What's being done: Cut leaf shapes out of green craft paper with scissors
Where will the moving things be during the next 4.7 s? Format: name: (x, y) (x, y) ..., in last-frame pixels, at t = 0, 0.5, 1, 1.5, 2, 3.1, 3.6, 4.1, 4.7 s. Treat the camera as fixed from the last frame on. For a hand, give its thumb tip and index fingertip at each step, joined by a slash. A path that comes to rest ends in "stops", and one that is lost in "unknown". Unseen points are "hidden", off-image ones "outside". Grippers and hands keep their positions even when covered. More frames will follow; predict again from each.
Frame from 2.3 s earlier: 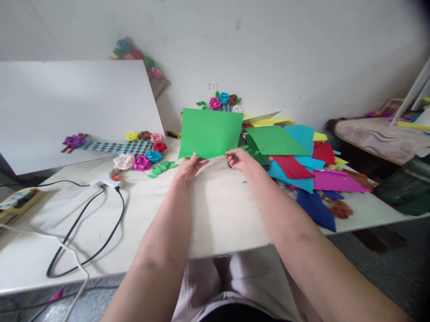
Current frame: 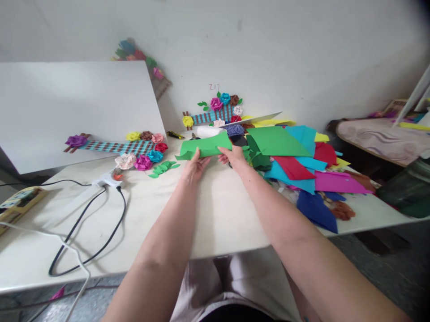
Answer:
green craft paper sheet: (204, 147) (203, 147) (201, 143) (204, 141) (205, 144) (203, 143) (200, 140) (207, 137) (208, 138)
right hand: (217, 148)/(221, 148) (216, 149)/(219, 151) (214, 149)/(217, 151) (217, 149)/(218, 145) (220, 148)/(221, 141) (217, 148)/(224, 136) (210, 149)/(211, 154) (211, 151)/(211, 157) (210, 151)/(211, 158)

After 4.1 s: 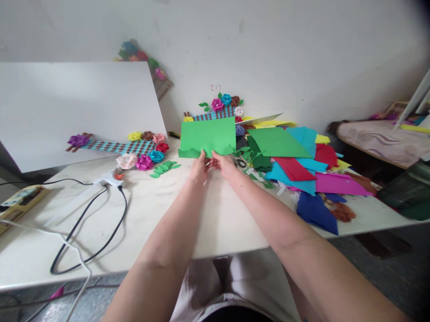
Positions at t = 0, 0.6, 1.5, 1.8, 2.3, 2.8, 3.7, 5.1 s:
green craft paper sheet: (208, 138) (209, 139) (210, 139) (210, 140) (211, 138) (208, 136) (208, 137) (219, 140)
left hand: (204, 149)/(209, 155) (193, 151)/(206, 151) (185, 152)/(192, 150) (185, 150)/(193, 153) (203, 148)/(207, 153) (204, 150)/(207, 154) (188, 149)/(198, 152) (205, 153)/(204, 160)

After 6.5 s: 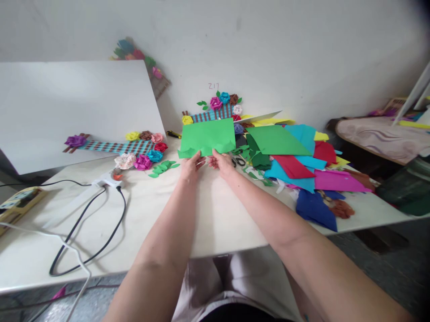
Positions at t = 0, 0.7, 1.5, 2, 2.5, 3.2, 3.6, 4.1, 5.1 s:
green craft paper sheet: (208, 138) (200, 140) (196, 141) (193, 141) (187, 139) (186, 141) (185, 141) (194, 139) (179, 142)
black-handled scissors: (238, 162) (238, 162) (238, 162) (238, 162) (238, 162) (235, 158) (234, 152) (224, 152) (219, 155)
left hand: (202, 150)/(200, 153) (200, 151)/(200, 152) (194, 151)/(194, 151) (194, 149)/(196, 149) (191, 150)/(194, 149) (189, 150)/(192, 149) (189, 150)/(190, 148) (195, 151)/(199, 151) (188, 152)/(189, 153)
right hand: (212, 147)/(210, 157) (214, 145)/(211, 156) (219, 146)/(216, 154) (210, 150)/(213, 156) (226, 149)/(226, 153) (237, 158)/(238, 156) (230, 151)/(232, 154) (215, 150)/(219, 147) (216, 154)/(219, 161)

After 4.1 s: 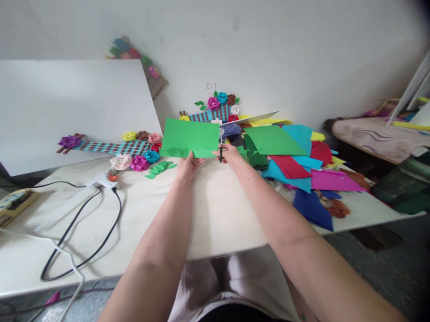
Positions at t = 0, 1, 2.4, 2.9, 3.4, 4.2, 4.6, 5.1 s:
green craft paper sheet: (191, 140) (177, 142) (183, 141) stops
black-handled scissors: (221, 152) (216, 156) (212, 158) stops
left hand: (193, 151)/(197, 151) (186, 152)/(186, 153) (191, 152)/(191, 150) (191, 152)/(191, 151) stops
right hand: (212, 150)/(217, 148) (213, 155)/(217, 161) (207, 161)/(214, 165) (207, 159)/(213, 164) (207, 158)/(212, 164) (206, 159)/(213, 163) (206, 161)/(214, 163) (207, 163)/(216, 164)

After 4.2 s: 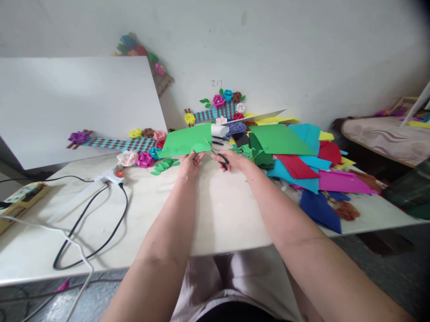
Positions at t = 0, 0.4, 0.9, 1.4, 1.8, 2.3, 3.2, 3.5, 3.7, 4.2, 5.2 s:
green craft paper sheet: (187, 140) (187, 140) (188, 142) (190, 142) (193, 142) (194, 141) (196, 141) (196, 141) (197, 141) (198, 141) (196, 137)

